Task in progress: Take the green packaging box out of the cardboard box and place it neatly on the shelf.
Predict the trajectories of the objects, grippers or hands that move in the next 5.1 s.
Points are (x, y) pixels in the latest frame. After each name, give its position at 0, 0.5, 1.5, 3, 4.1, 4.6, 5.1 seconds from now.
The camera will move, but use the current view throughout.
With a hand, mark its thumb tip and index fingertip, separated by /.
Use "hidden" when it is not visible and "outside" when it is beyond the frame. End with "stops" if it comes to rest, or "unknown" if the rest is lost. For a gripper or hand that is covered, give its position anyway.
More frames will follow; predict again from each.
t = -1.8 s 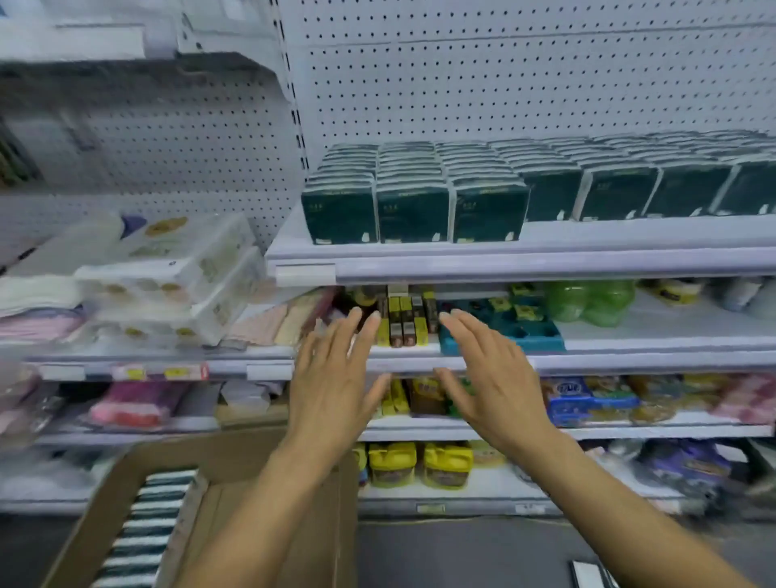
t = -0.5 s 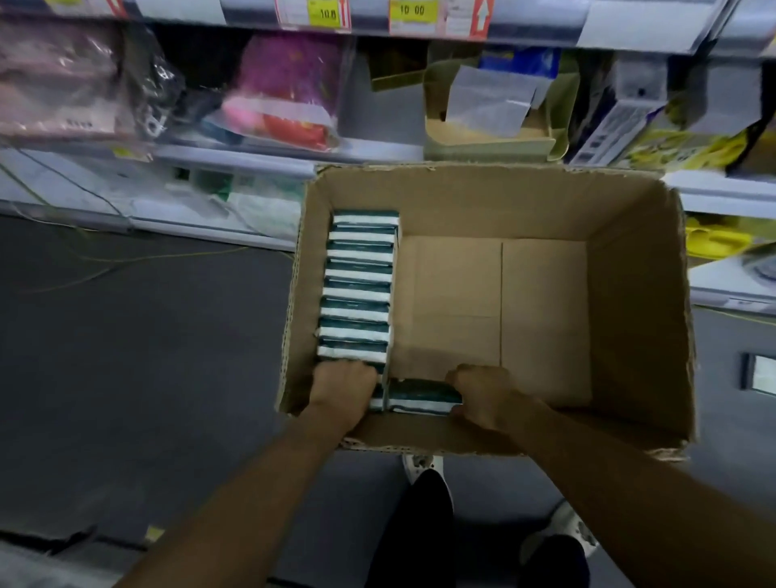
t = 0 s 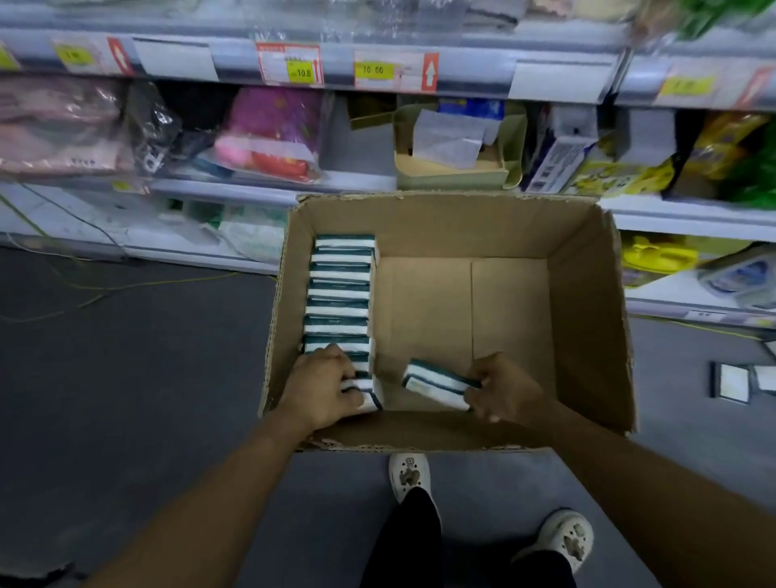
green and white tissue pack: (439, 384) outside hidden hidden hidden hidden hidden
green and white tissue pack: (358, 395) (612, 365) hidden hidden hidden hidden hidden
left hand: (367, 393)/(352, 389) (573, 325)/(620, 291) unknown
right hand: (465, 395)/(465, 388) outside unknown

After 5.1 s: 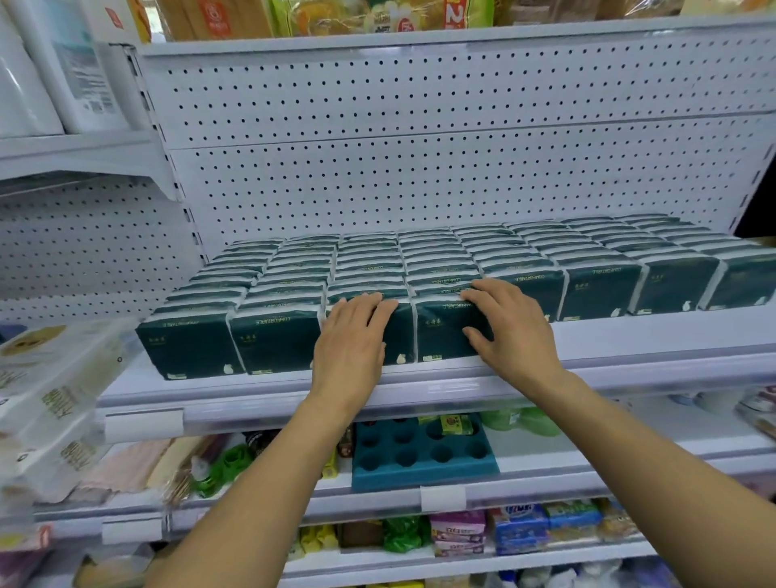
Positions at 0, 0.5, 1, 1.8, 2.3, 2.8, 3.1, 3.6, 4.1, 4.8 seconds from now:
green and white tissue pack: hidden hidden outside outside outside outside outside outside outside (597, 442)
green and white tissue pack: hidden hidden outside outside outside outside outside outside outside (469, 474)
left hand: (373, 353)/(385, 307) (374, 422)/(364, 358) outside outside outside outside outside outside outside (465, 444)/(478, 433)
right hand: (471, 334)/(469, 297) (438, 415)/(449, 366) outside outside outside outside outside outside outside (608, 435)/(625, 422)

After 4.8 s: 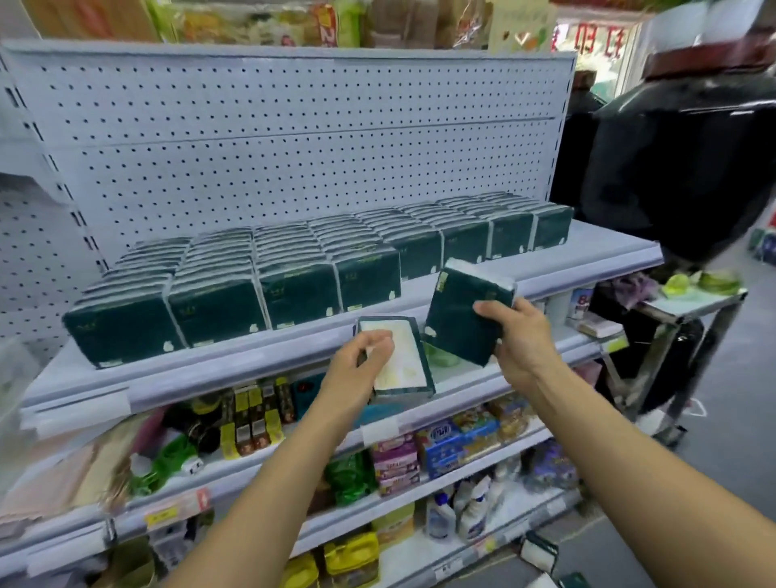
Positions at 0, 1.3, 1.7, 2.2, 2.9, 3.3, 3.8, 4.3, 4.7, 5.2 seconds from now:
green and white tissue pack: (467, 313) (422, 257) hidden hidden (421, 240) (421, 240) (421, 240) hidden hidden hidden
green and white tissue pack: (394, 358) (428, 302) (444, 249) (454, 253) (433, 267) stops
left hand: (388, 337)/(396, 332) (423, 293)/(397, 258) (389, 249)/(420, 269) (444, 271)/(434, 260) (356, 284)/(364, 235) (356, 280)/(365, 235) (382, 275)/(372, 233) (345, 427)/(327, 362) outside outside
right hand: (472, 308)/(480, 299) (432, 255)/(419, 223) (451, 274)/(447, 258) (464, 255)/(465, 227) (446, 260)/(454, 241) (434, 260)/(444, 235) (435, 263)/(447, 228) (391, 393)/(397, 348) outside/(265, 577) outside

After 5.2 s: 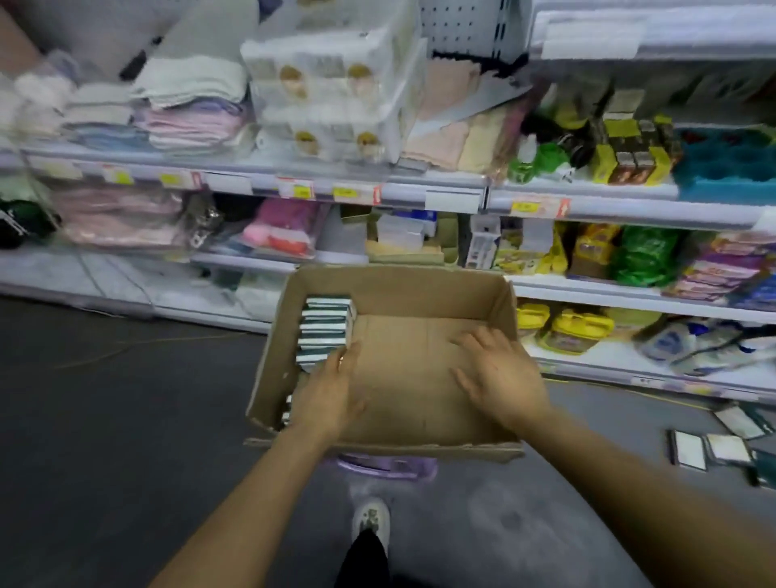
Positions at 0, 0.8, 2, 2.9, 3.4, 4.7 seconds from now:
green and white tissue pack: (318, 358) (321, 367) outside outside outside hidden
green and white tissue pack: (292, 399) (331, 416) (714, 373) outside outside outside
left hand: (369, 394)/(356, 339) (321, 414)/(331, 388) (770, 344)/(745, 320) outside outside outside
right hand: (454, 374)/(454, 345) (340, 365)/(338, 348) outside outside outside outside

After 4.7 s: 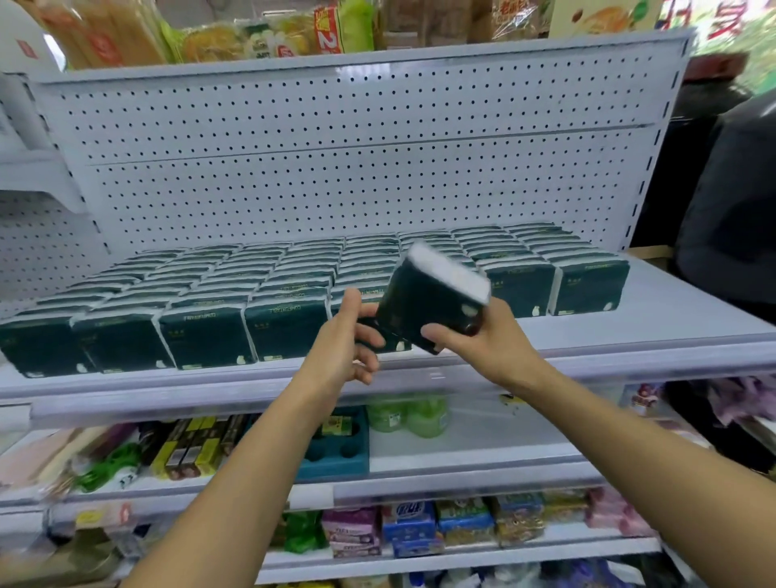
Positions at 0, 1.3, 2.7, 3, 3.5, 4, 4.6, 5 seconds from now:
green and white tissue pack: (433, 298) (453, 317) stops
left hand: (358, 288)/(389, 311) (355, 324)/(381, 276) outside outside outside outside outside outside
right hand: (427, 326)/(429, 300) (465, 318)/(485, 309) outside outside outside outside outside outside

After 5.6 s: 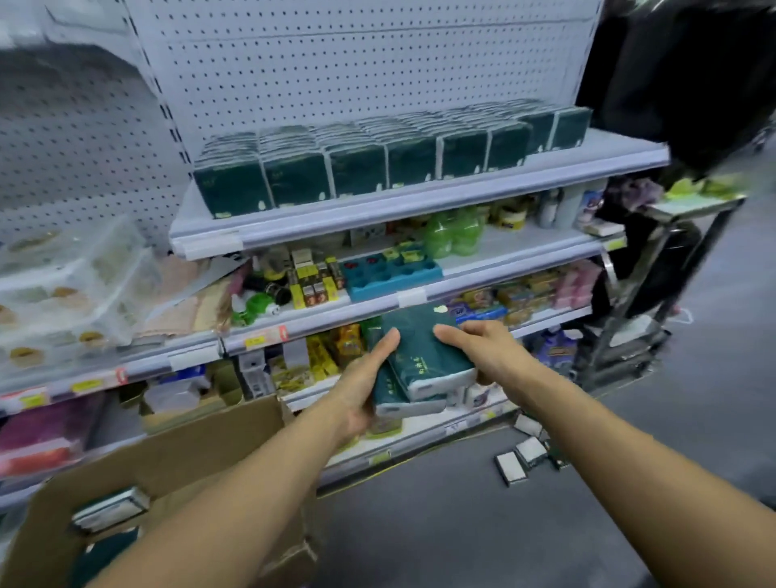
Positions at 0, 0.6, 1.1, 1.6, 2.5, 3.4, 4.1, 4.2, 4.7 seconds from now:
green and white tissue pack: (427, 349) (576, 223) (591, 181) (582, 124) (574, 105) (574, 105) hidden hidden hidden
green and white tissue pack: (400, 394) (513, 238) (530, 193) (543, 172) (558, 166) (549, 140) (571, 125) (571, 125) hidden
left hand: (405, 334)/(414, 347) (539, 227)/(528, 226) (542, 172)/(535, 182) (544, 154)/(536, 160) (557, 137)/(553, 154) (499, 145)/(508, 112) (521, 163)/(503, 125) (511, 181)/(489, 146) (358, 358)/(318, 319)
right hand: (436, 326)/(442, 345) (570, 236)/(572, 234) (595, 175)/(596, 187) (587, 126)/(592, 122) (563, 128)/(557, 129) (559, 134)/(571, 130) (560, 142)/(562, 111) (539, 170)/(540, 135) (387, 317)/(374, 286)

